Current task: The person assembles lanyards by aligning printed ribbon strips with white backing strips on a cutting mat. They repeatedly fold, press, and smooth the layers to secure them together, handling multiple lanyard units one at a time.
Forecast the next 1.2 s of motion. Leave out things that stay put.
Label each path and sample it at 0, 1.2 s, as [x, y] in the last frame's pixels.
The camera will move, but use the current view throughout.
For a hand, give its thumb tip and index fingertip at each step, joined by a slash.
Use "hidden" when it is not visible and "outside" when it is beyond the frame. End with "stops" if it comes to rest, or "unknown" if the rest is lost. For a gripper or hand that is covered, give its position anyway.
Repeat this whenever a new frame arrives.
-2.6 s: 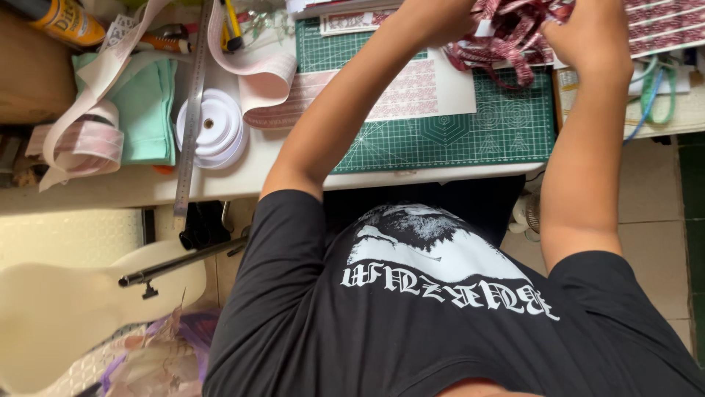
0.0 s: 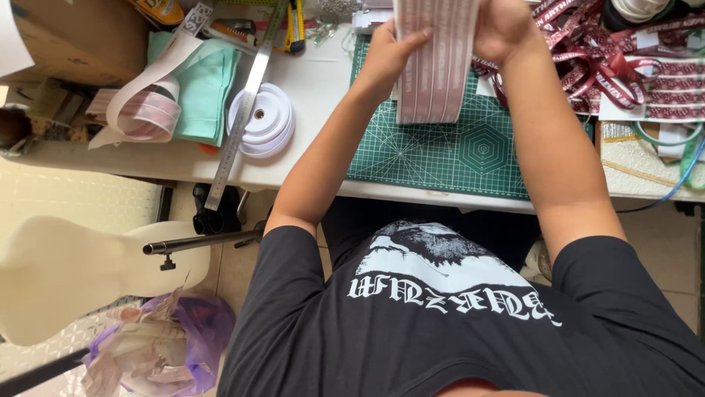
pale pink printed paper strip: [433, 57] [460, 72]
left hand: [426, 31]/[425, 21] [437, 85]/[442, 54]

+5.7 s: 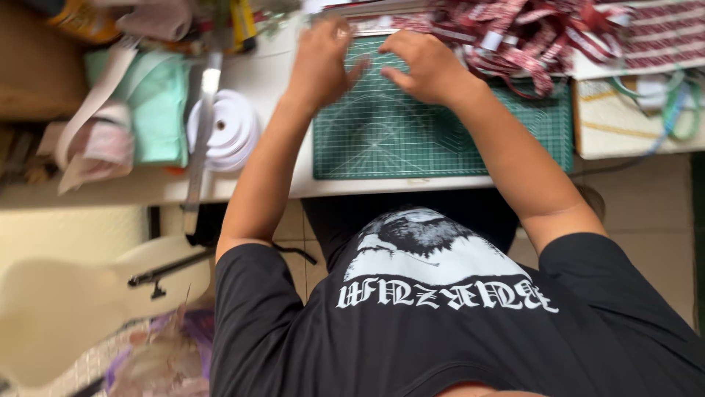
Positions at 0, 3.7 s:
white backing sheet with four maroon ribbons: [652, 39] [698, 32]
left hand: [355, 62]/[346, 34] outside/[582, 7]
right hand: [387, 74]/[386, 52] [623, 10]/[623, 5]

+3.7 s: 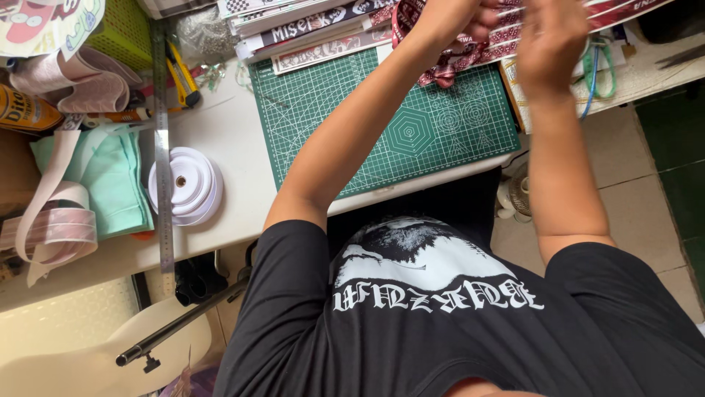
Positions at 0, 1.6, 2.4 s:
white backing sheet with four maroon ribbons: [584, 15] [410, 93] [438, 80]
left hand: outside/[487, 7] [288, 126]/[267, 97] [286, 103]/[283, 91]
right hand: [516, 7]/[516, 3] [471, 47]/[483, 26] [329, 126]/[323, 80]

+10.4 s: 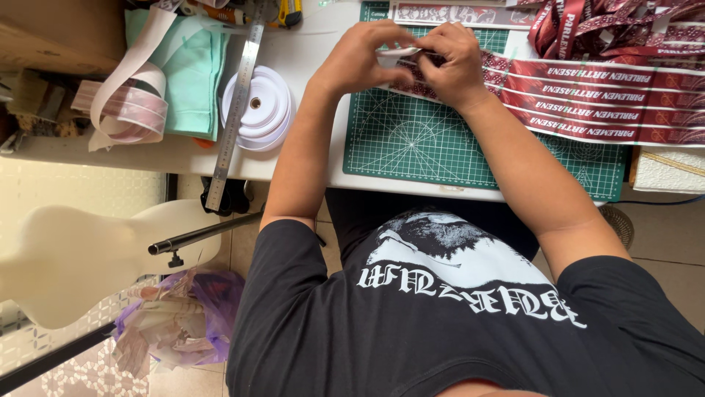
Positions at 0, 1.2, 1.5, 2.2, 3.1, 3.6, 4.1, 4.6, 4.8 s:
white backing sheet with four maroon ribbons: [567, 100] [569, 100] [564, 101] [569, 99] [579, 99] [581, 105] [561, 104] [562, 98] [562, 98]
left hand: [409, 72]/[407, 46] [397, 56]/[398, 51] [397, 61]/[399, 57] [393, 66]/[397, 62] [393, 48]/[392, 35] [395, 51]/[395, 32] [399, 42]/[400, 35] [396, 53]/[394, 47] [397, 43]/[394, 37]
right hand: [422, 54]/[416, 46] [408, 54]/[410, 50] [414, 47]/[418, 51] [417, 56]/[418, 61] [415, 53]/[401, 22] [408, 31]/[400, 12] [410, 55]/[412, 42] [410, 60]/[410, 39] [402, 82]/[413, 44]

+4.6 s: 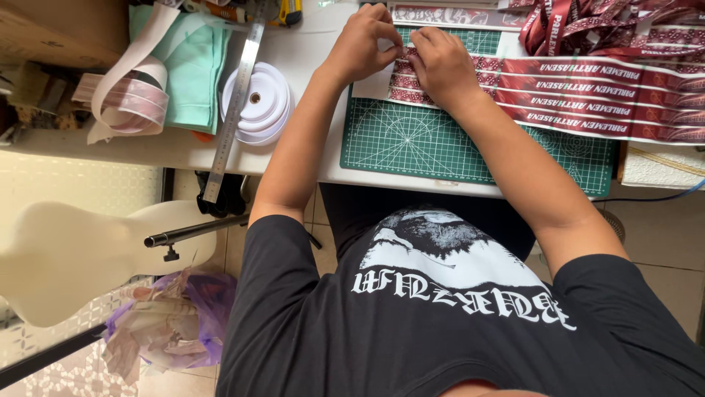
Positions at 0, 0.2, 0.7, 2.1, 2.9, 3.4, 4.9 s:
white backing sheet with four maroon ribbons: [562, 96] [562, 96] [561, 77] [577, 60] [571, 67] stops
left hand: [398, 52]/[396, 46] [399, 42]/[396, 36] [388, 66]/[389, 63] [398, 107]/[400, 105] [409, 121]/[410, 93] [395, 119]/[399, 120] [399, 59]/[402, 51]
right hand: [412, 59]/[412, 37] [404, 80]/[415, 43] [403, 86]/[405, 46] [418, 77]/[415, 41] [417, 76]/[415, 41] [418, 80]/[414, 45] [412, 67]/[403, 60]

